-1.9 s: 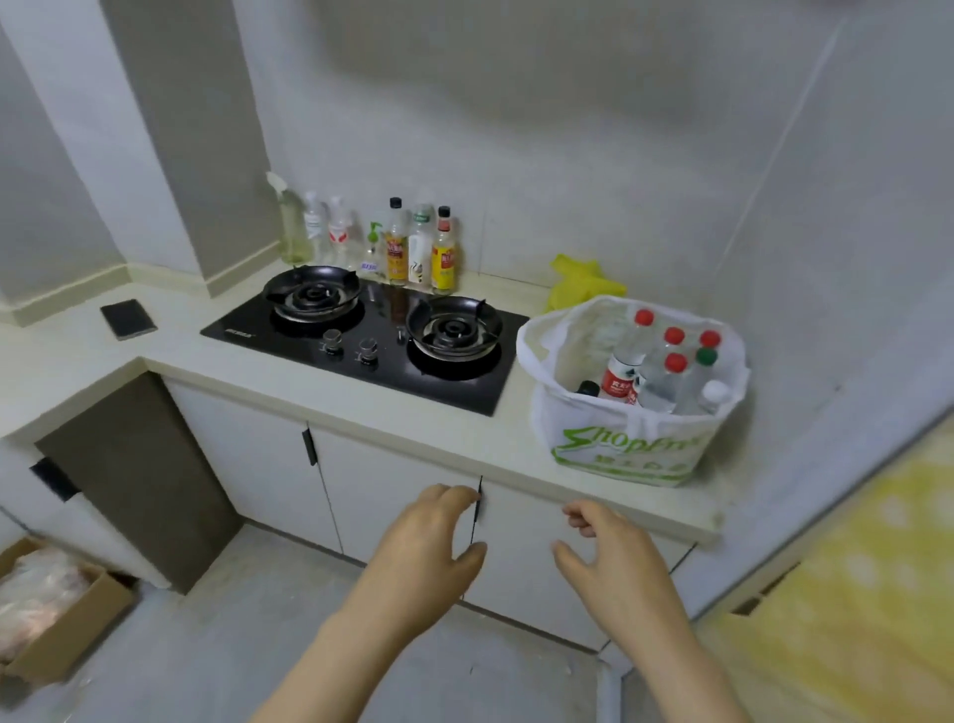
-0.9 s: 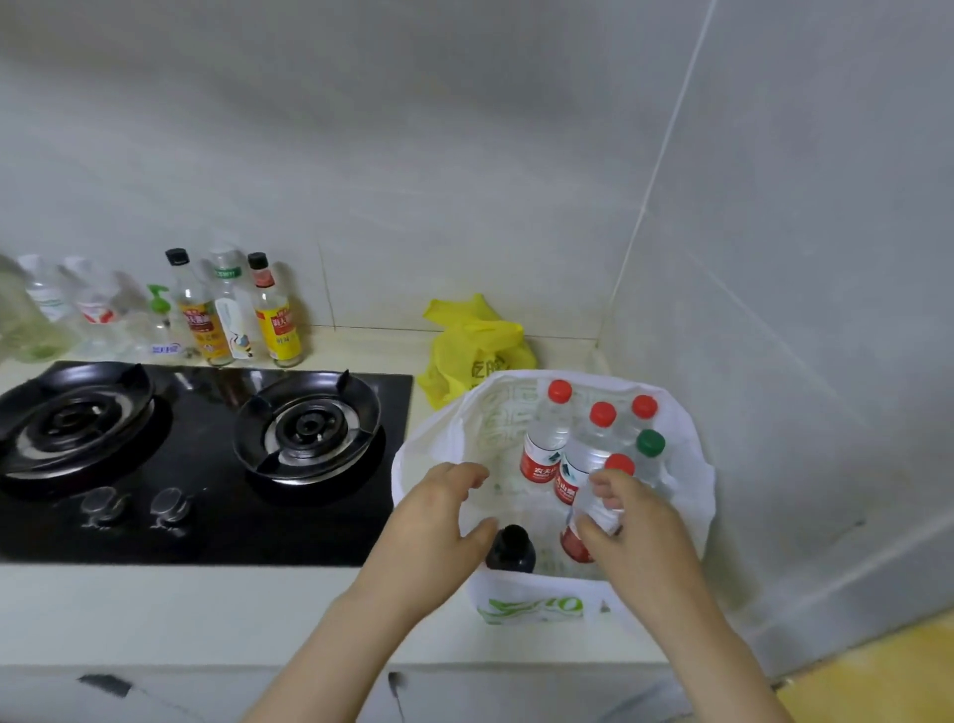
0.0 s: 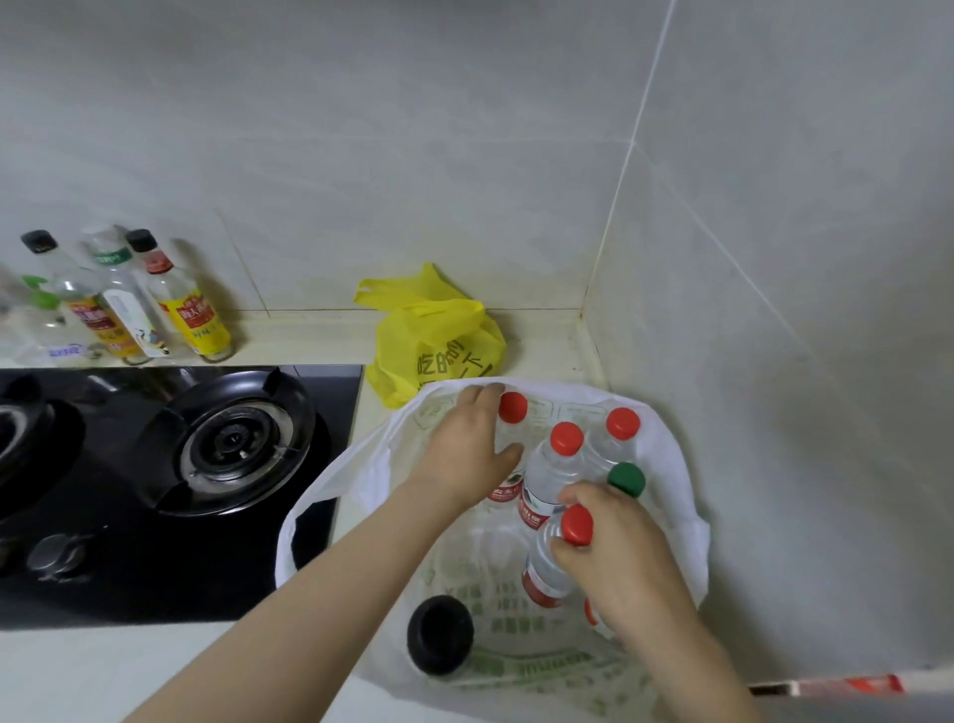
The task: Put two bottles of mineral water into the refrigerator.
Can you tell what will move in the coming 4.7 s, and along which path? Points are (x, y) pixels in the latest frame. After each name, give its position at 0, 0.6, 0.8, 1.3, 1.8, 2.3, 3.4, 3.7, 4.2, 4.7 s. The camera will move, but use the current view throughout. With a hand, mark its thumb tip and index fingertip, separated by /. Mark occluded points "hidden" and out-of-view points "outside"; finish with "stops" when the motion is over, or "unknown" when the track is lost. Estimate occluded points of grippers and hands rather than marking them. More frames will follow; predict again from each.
red-capped water bottle: (508, 452) (491, 476) (461, 510) (435, 534) (436, 530) (426, 518) (145, 338) outside outside hidden
red-capped water bottle: (553, 561) (553, 558) (537, 550) (514, 541) (516, 541) (509, 524) (163, 334) outside outside hidden
left hand: (519, 442)/(503, 384) (499, 452)/(490, 433) (472, 475)/(463, 454) (444, 511)/(432, 486) (453, 548)/(435, 489) (439, 539)/(418, 479) outside unknown
right hand: (559, 527)/(558, 510) (553, 536)/(567, 536) (538, 522)/(546, 522) (506, 535)/(518, 491) (491, 556)/(522, 501) (483, 538)/(510, 481) outside/(73, 66) unknown

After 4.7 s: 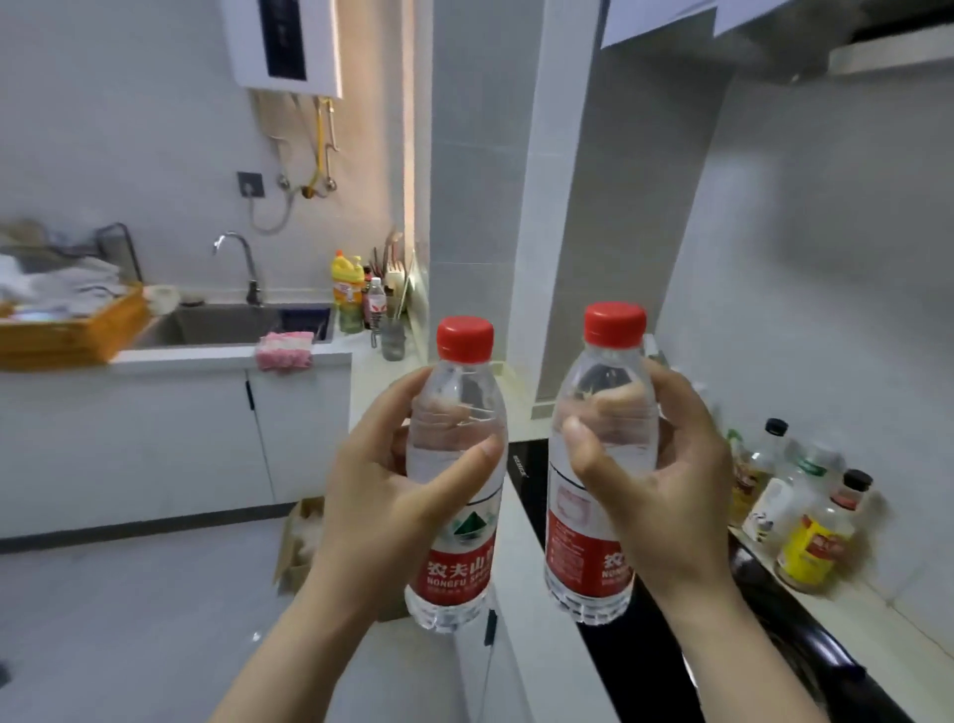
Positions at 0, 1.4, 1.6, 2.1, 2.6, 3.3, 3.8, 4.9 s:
red-capped water bottle: (455, 477) outside hidden hidden hidden hidden hidden hidden
red-capped water bottle: (601, 467) outside outside hidden hidden hidden hidden hidden
left hand: (502, 458)/(468, 374) outside unknown
right hand: (573, 424)/(592, 373) outside outside unknown

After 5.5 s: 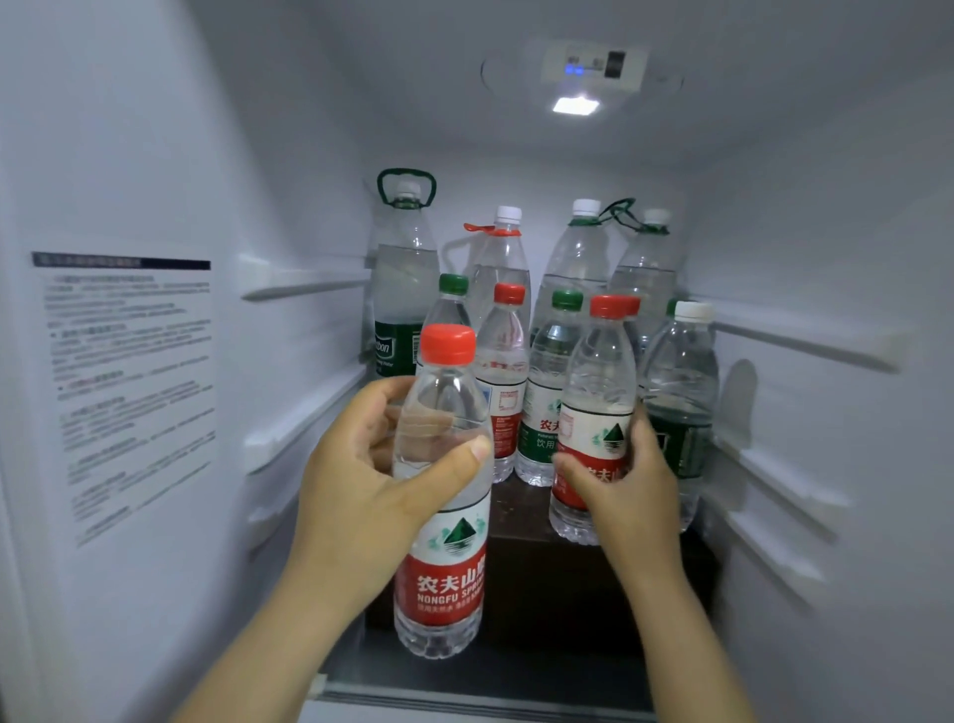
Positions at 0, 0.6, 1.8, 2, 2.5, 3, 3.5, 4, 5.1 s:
red-capped water bottle: (443, 495) (453, 454) (505, 417) (509, 419) (531, 414) (562, 413) stops
left hand: (483, 457)/(455, 394) (505, 409)/(469, 361) (522, 439)/(495, 392) (521, 438)/(497, 394) (546, 434)/(517, 390) (587, 432)/(552, 388) (588, 432)/(546, 385) (566, 471)/(531, 406) unknown
right hand: (553, 461)/(604, 398) (570, 488)/(622, 463) (564, 369)/(599, 274) (568, 389)/(587, 298) (591, 389)/(605, 329) (595, 390)/(606, 332) (600, 391)/(605, 315) (640, 457)/(643, 384) unknown

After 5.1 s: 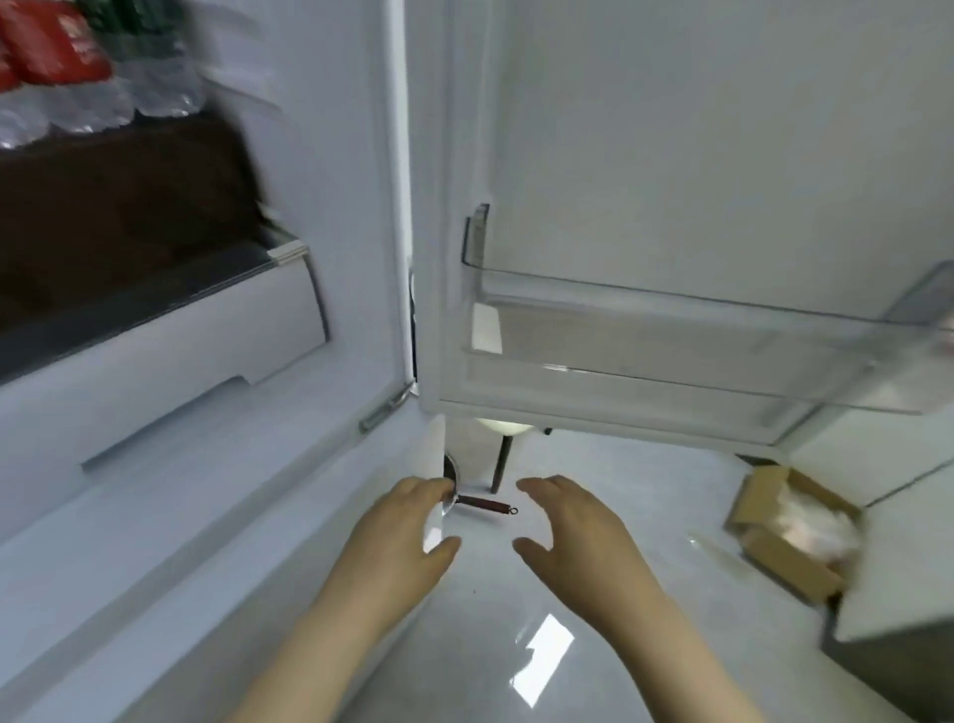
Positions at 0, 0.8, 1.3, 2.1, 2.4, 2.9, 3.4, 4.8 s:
left hand: (459, 528)/(458, 470) (886, 649)/(897, 595) outside unknown
right hand: (512, 529)/(510, 470) (938, 715)/outside outside unknown

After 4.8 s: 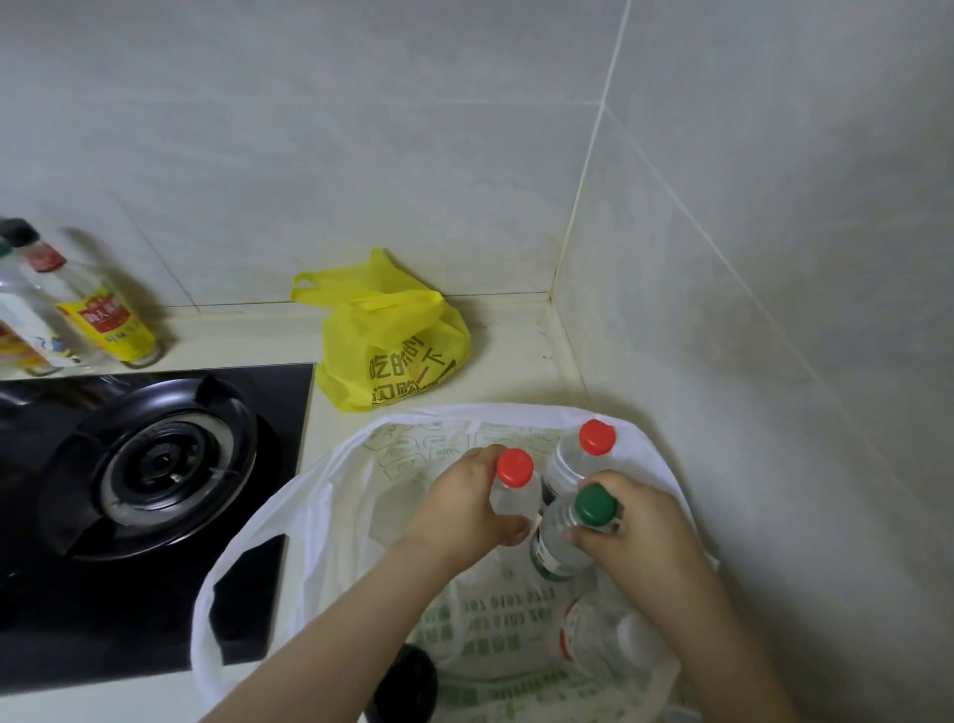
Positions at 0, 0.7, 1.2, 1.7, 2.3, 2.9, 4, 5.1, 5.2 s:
red-capped water bottle: (514, 499) (424, 525) (429, 530) (384, 508) (168, 421) outside hidden hidden hidden
green-capped water bottle: (566, 534) (492, 537) (496, 539) (474, 513) (302, 418) outside hidden hidden hidden
left hand: (528, 520)/(519, 461) (438, 548)/(427, 480) (443, 557)/(425, 495) (396, 551)/(380, 494) (151, 468)/(138, 343) outside unknown
right hand: (566, 530)/(572, 518) (484, 548)/(496, 492) (468, 557)/(495, 516) (438, 552)/(471, 500) (218, 472)/(300, 364) outside unknown

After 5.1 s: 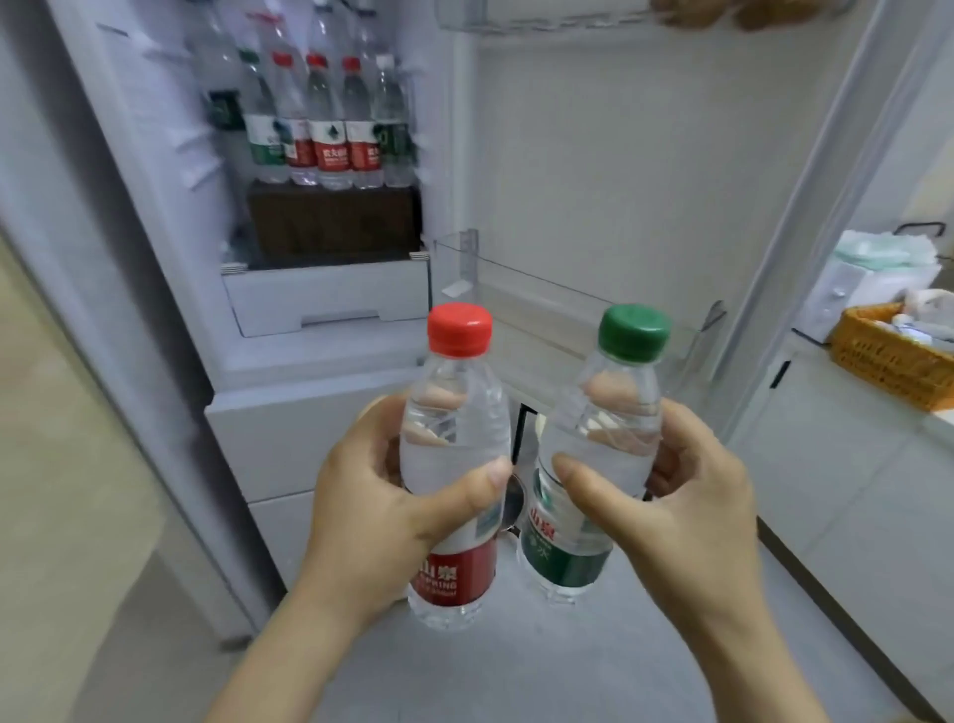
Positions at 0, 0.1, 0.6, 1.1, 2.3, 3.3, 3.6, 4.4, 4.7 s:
red-capped water bottle: (455, 468) (406, 437) (213, 294) (223, 218) (220, 150) (226, 138) (229, 142) (231, 136) (234, 112)
green-capped water bottle: (593, 455) (492, 402) (219, 235) (243, 158) (252, 112) (268, 106) (269, 107) (276, 109) (277, 108)
left hand: (506, 485)/(476, 407) (452, 448)/(429, 382) (237, 290)/(239, 251) (241, 209)/(234, 189) (240, 142)/(220, 123) (246, 127)/(222, 114) (244, 132)/(225, 117) (245, 123)/(225, 114) (252, 98)/(224, 85)
right hand: (563, 481)/(581, 407) (503, 441)/(521, 372) (307, 300)/(326, 251) (291, 208)/(307, 177) (274, 133)/(277, 113) (270, 127)/(281, 102) (278, 161)/(291, 129) (296, 174)/(315, 173) (297, 175)/(314, 172)

